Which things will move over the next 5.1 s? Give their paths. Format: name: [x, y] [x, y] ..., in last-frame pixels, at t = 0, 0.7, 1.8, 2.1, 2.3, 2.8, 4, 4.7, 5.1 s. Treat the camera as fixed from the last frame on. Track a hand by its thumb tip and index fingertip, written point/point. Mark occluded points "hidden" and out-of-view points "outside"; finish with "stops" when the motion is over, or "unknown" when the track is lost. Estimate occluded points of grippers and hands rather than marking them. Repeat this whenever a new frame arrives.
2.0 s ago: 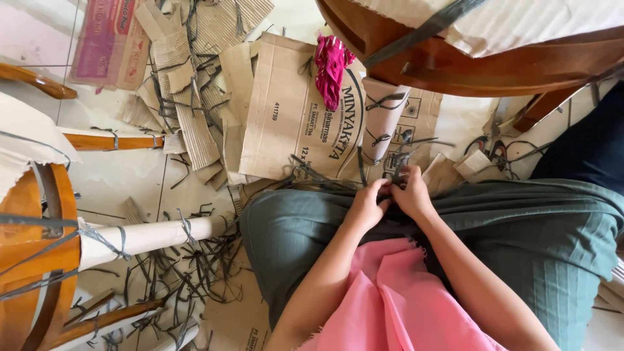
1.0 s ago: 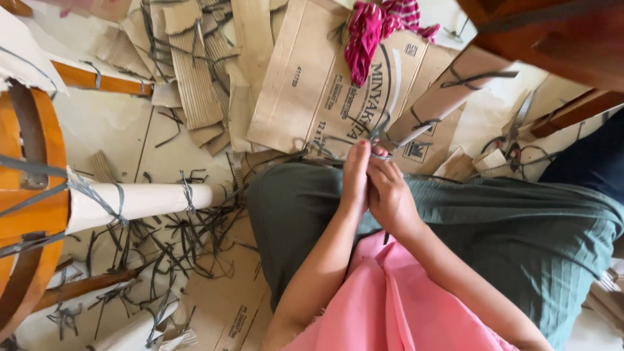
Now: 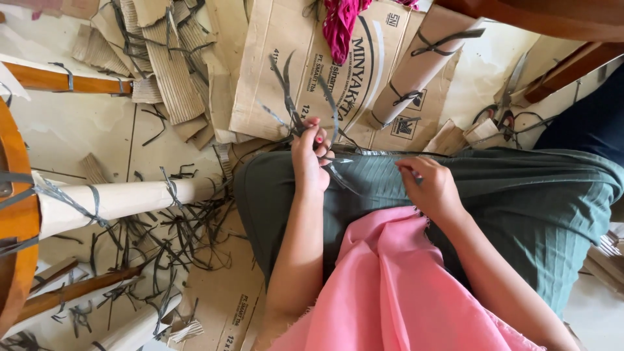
bunch of black plastic tie strings: [306, 127] [345, 140] [380, 218] [371, 208] [372, 196] [368, 201] [341, 143] [274, 136] [249, 139]
left hand: [317, 126]/[316, 122] [356, 134]/[355, 131] [374, 220]/[363, 216] [372, 221]/[363, 218] [376, 204]/[368, 205] [375, 206]/[363, 213] [343, 145]/[360, 155] [251, 132]/[257, 126] [226, 149]/[232, 143]
right hand: [403, 171]/[396, 165] [400, 145]/[399, 143] [332, 145]/[328, 129] [315, 141]/[318, 132] [337, 114]/[339, 113] [307, 136]/[311, 117] [337, 94]/[330, 97] [284, 116]/[271, 103] [200, 96]/[193, 87]

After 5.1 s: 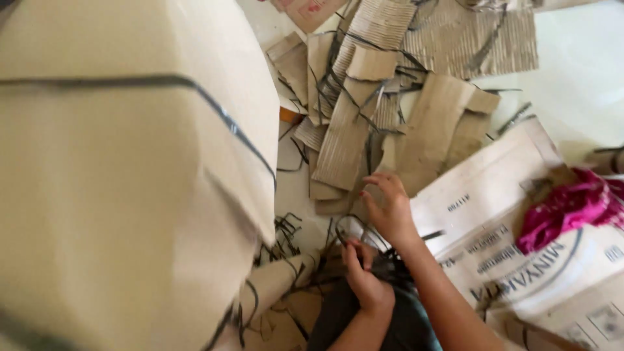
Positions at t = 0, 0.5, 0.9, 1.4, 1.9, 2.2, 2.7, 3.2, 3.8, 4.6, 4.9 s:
bunch of black plastic tie strings: [378, 257] [359, 232] [363, 233] [369, 234] [369, 231] [371, 233] [370, 231] [358, 232] [363, 234] [388, 254] [357, 232]
bundle of corrugated cardboard strips: [349, 129] [349, 129] [388, 125] [372, 130] [375, 133] [388, 129] [392, 119] [358, 131] [361, 132] [470, 104] [456, 195]
left hand: [349, 247]/[358, 246] [361, 242]/[372, 243] [363, 240]/[374, 244] [365, 242]/[377, 248] [366, 240]/[377, 247] [370, 241]/[380, 247] [367, 240]/[377, 247] [358, 242]/[372, 247] [366, 246]/[378, 248] [376, 245]/[380, 246] [350, 216]/[349, 209]
right hand: [366, 192]/[366, 180] [332, 175]/[346, 146] [379, 174]/[379, 159] [364, 172]/[389, 140] [368, 160]/[439, 145] [373, 166]/[398, 157] [384, 148]/[395, 145] [326, 159]/[384, 136] [350, 157]/[365, 151] [472, 137]/[491, 135] [472, 233]/[467, 215]

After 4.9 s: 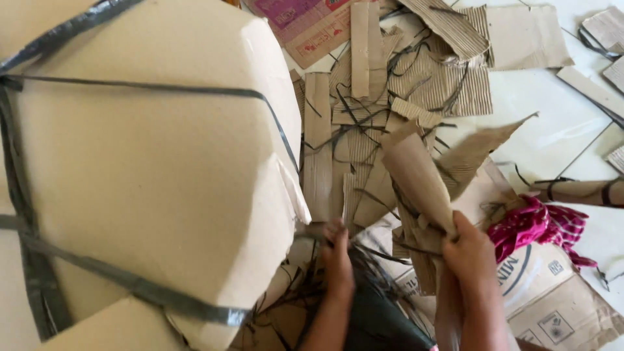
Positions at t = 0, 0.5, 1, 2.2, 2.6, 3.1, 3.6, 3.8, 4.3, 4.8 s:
bunch of black plastic tie strings: [349, 244] [320, 217] [381, 289] outside outside outside outside outside outside outside
bundle of corrugated cardboard strips: [437, 210] [420, 227] [470, 251] outside outside outside outside outside outside outside
left hand: [343, 228]/[341, 223] [329, 208]/[323, 224] [396, 300]/[386, 317] outside outside outside outside outside outside outside
right hand: [451, 241]/[446, 226] [421, 256]/[422, 247] [468, 289]/[470, 273] outside outside outside outside outside outside outside

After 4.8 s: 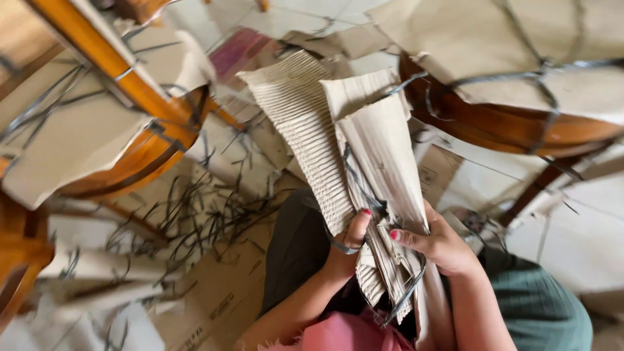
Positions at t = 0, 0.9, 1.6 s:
bunch of black plastic tie strings: [347, 244] [259, 298] [264, 321]
bundle of corrugated cardboard strips: [366, 180] [249, 208] [195, 301]
left hand: [366, 233]/[365, 223] [281, 268]/[263, 256] [247, 294]/[240, 286]
right hand: [386, 236]/[388, 196] [294, 276]/[280, 252] [219, 308]/[218, 293]

